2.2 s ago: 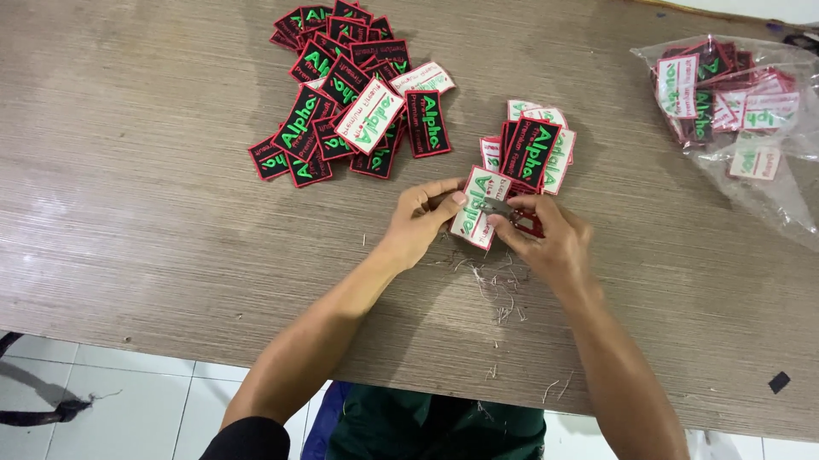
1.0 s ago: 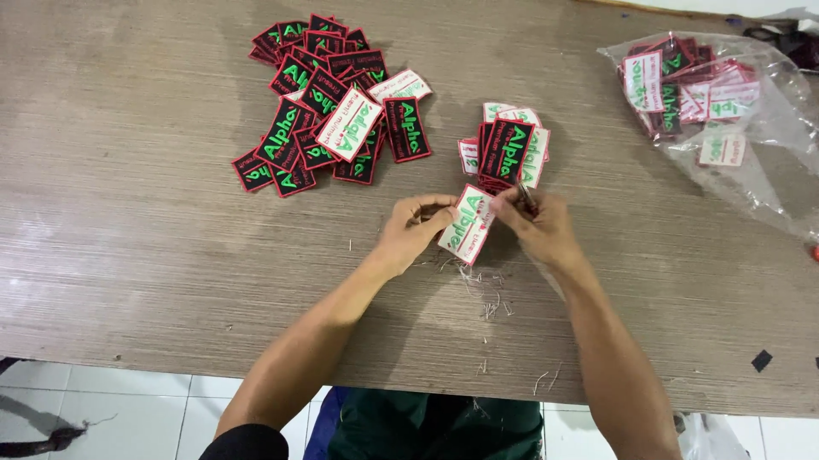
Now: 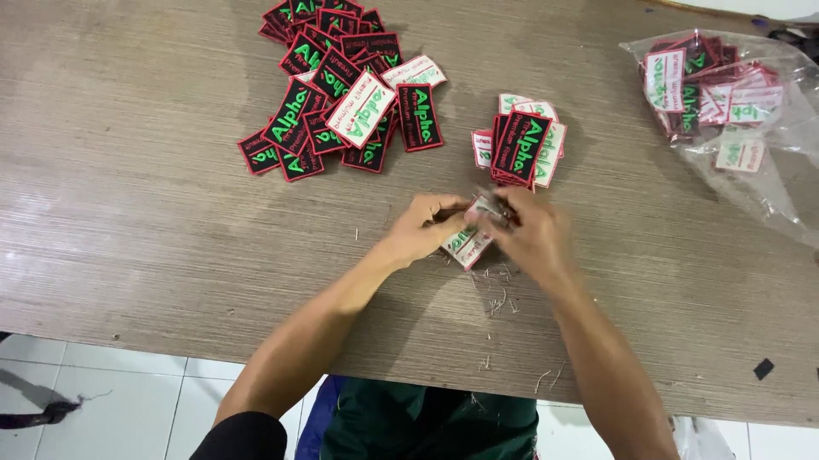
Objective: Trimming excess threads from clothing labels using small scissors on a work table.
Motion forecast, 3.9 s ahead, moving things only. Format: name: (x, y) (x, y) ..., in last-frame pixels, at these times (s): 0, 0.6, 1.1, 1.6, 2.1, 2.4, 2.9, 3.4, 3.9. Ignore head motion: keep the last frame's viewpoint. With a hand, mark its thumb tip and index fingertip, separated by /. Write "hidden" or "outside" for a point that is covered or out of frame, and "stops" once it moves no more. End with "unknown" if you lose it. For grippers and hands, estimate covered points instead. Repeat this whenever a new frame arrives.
red-edged Alpha label, white side up: (471, 233) (469, 209) (471, 212) (469, 202) (469, 182) (468, 184) (472, 189) (467, 179) (468, 179)
small red thread snips: (504, 212) (519, 205) (537, 204) (528, 204) (513, 190) (511, 194) (504, 193) (515, 209) (499, 214)
left hand: (469, 216)/(478, 209) (466, 201)/(460, 172) (468, 205)/(470, 173) (466, 196)/(459, 168) (467, 196)/(466, 181) (464, 198)/(465, 175) (467, 201)/(469, 183) (464, 188)/(463, 169) (462, 190)/(460, 172)
right hand: (478, 218)/(495, 198) (498, 200)/(518, 200) (517, 190)/(530, 193) (493, 205)/(498, 203) (508, 194)/(519, 182) (504, 198)/(514, 184) (493, 201)/(506, 180) (494, 209)/(510, 200) (492, 213)/(503, 208)

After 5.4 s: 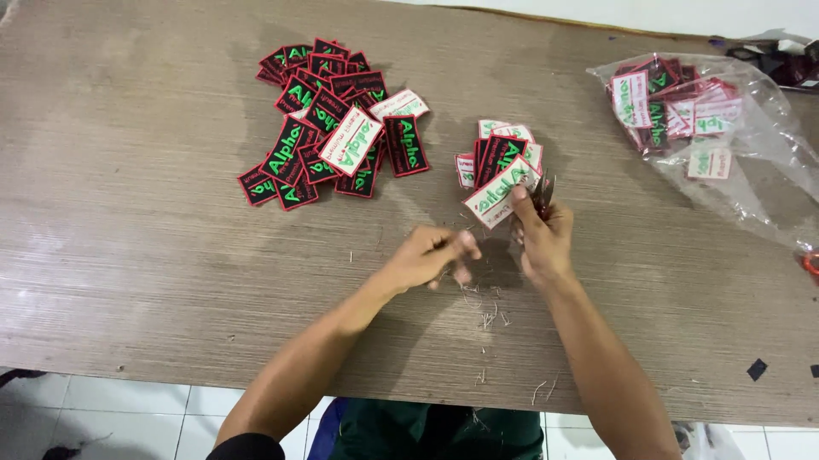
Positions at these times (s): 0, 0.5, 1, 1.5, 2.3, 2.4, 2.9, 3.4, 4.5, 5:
red-edged Alpha label, white side up: (502, 192) (407, 148) (356, 142) stops
black Alpha label with red edge: (504, 153) (504, 153) (507, 164) (542, 152) (485, 215) (464, 222) (459, 244) (459, 252) stops
small red thread snips: (543, 197) (545, 198) (523, 186) (561, 183) (532, 215) (506, 227) (510, 225) hidden hidden hidden
left hand: (471, 238)/(476, 256) (399, 172)/(400, 168) (489, 260)/(452, 207) (502, 332)/(512, 297) (471, 231)/(462, 204) (456, 213)/(457, 208) (475, 233)/(469, 230) (463, 225)/(469, 230) (467, 227)/(474, 235) (469, 230)/(470, 241)
right hand: (516, 184)/(523, 214) (521, 179)/(523, 187) (488, 190)/(528, 163) (532, 163)/(537, 180) (501, 203)/(505, 212) (478, 220)/(486, 226) (482, 223)/(481, 208) (491, 224)/(484, 229) (486, 232)/(484, 240) (483, 230)/(484, 238)

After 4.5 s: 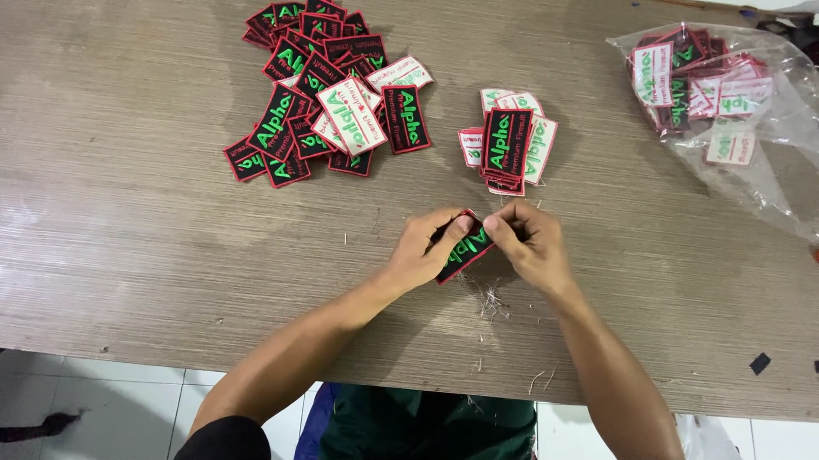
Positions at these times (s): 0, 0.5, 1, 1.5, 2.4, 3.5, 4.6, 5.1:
black Alpha label with red edge: (462, 247) (463, 247) (463, 245) (461, 243) (480, 234) (477, 227) (455, 259) (466, 240)
small red thread snips: hidden hidden (524, 225) (517, 218) (528, 208) (537, 215) (529, 220) (526, 221)
left hand: (470, 214)/(477, 221) (472, 216)/(472, 228) (469, 217)/(474, 225) (467, 214)/(473, 219) (466, 211)/(462, 199) (461, 205)/(458, 194) (463, 234)/(473, 223) (474, 222)/(467, 210)
right hand: (490, 219)/(487, 227) (486, 216)/(487, 224) (494, 212)/(492, 226) (489, 218)/(491, 219) (495, 213)/(494, 198) (514, 197)/(501, 219) (493, 233)/(501, 210) (495, 215)/(496, 217)

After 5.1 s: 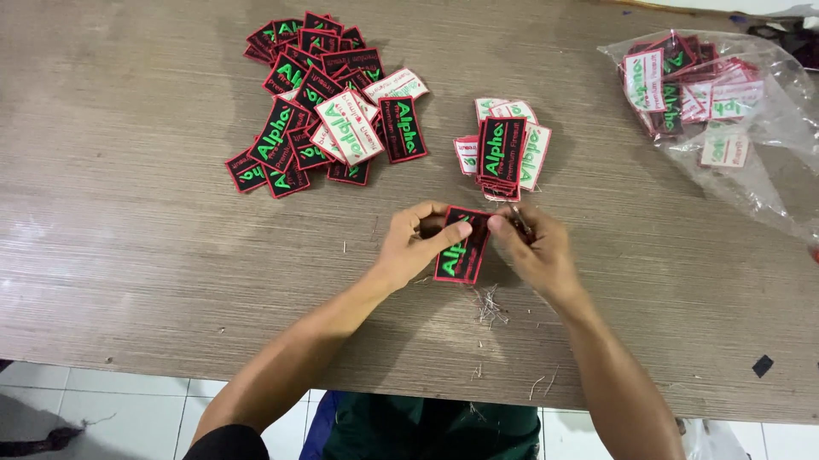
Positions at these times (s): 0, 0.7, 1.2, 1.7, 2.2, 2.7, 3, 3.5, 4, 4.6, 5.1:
black Alpha label with red edge: (462, 245) (462, 248) (459, 242) (455, 239) (458, 244) (457, 245) (457, 244) (457, 248) (446, 239) stops
left hand: (469, 228)/(463, 215) (465, 224)/(462, 214) (459, 220)/(455, 209) (462, 228)/(463, 215) (463, 236)/(469, 224) (463, 237)/(468, 229) (463, 237)/(465, 232) (465, 234)/(463, 220) (452, 229)/(451, 207) (457, 233)/(464, 200) (454, 229)/(464, 203)
right hand: (491, 220)/(492, 222) (485, 215)/(483, 235) (490, 226)/(491, 226) (502, 215)/(495, 229) (496, 222)/(493, 243) (492, 223)/(491, 246) (496, 220)/(495, 242) (489, 222)/(491, 220) (493, 220)/(511, 209) (494, 218)/(492, 225) (501, 217)/(501, 224)

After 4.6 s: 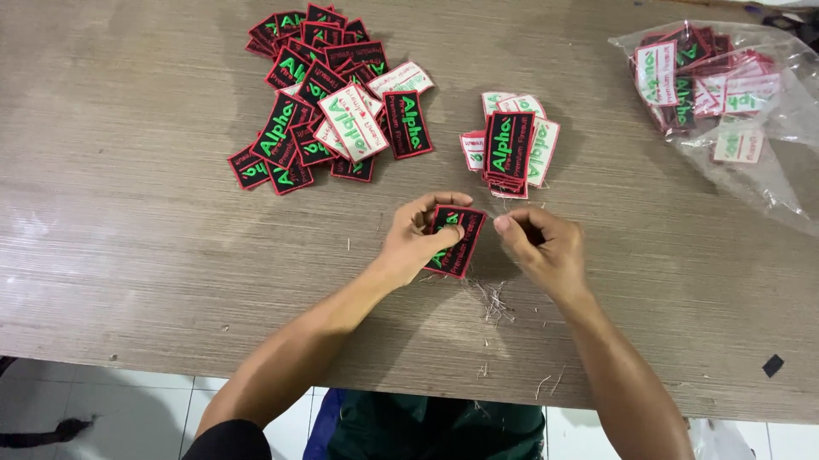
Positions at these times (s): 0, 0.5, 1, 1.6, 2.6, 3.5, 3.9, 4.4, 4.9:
black Alpha label with red edge: (454, 241) (453, 241) (454, 240) (468, 210) (467, 198) (478, 240) (463, 253) (466, 248) (468, 245)
small red thread snips: (532, 233) (539, 230) (526, 226) (510, 230) (534, 213) hidden hidden hidden hidden
left hand: (464, 233)/(471, 200) (461, 229)/(470, 202) (466, 231)/(475, 204) (464, 212)/(453, 188) (457, 214)/(441, 202) (475, 211)/(476, 207) (465, 212)/(467, 208) (465, 208)/(466, 205) (466, 207)/(466, 201)
right hand: (501, 218)/(499, 224) (508, 216)/(509, 223) (498, 219)/(519, 219) (483, 225)/(492, 237) (491, 216)/(508, 211) (499, 210)/(491, 237) (480, 225)/(478, 235) (478, 220)/(472, 234) (480, 215)/(475, 237)

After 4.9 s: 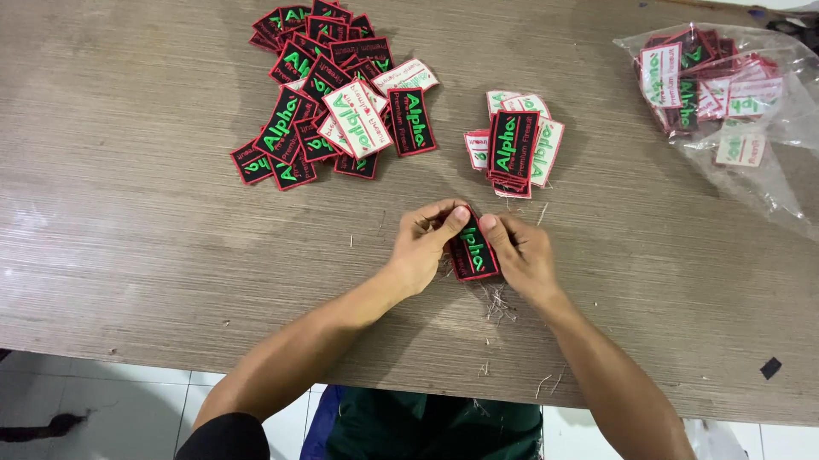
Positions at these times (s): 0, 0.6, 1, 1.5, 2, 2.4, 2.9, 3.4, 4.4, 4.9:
black Alpha label with red edge: (471, 244) (485, 211) (472, 204) (442, 172) (337, 151) stops
black Alpha label with red edge: (514, 144) (514, 144) (514, 144) (514, 144) (514, 144) (514, 144) (511, 133) (502, 158) (455, 188) (444, 193)
small red thread snips: hidden (531, 210) (541, 205) (520, 213) (527, 210) (589, 196) (598, 182) (529, 203) (530, 217) (508, 215)
left hand: (470, 206)/(469, 200) (424, 177)/(425, 166) (460, 204)/(456, 192) (426, 177)/(420, 166) (257, 115)/(220, 76) (411, 161)/(385, 104) (500, 150)/(492, 131) (492, 159)/(477, 152) (465, 202)/(462, 189) (461, 206)/(453, 193)
right hand: (483, 214)/(478, 237) (510, 203)/(506, 212) (520, 193)/(514, 222) (475, 221)/(493, 207) (504, 204)/(504, 215) (613, 165)/(577, 174) (582, 163)/(556, 174) (484, 202)/(487, 213) (513, 204)/(501, 195) (493, 213)/(512, 204)

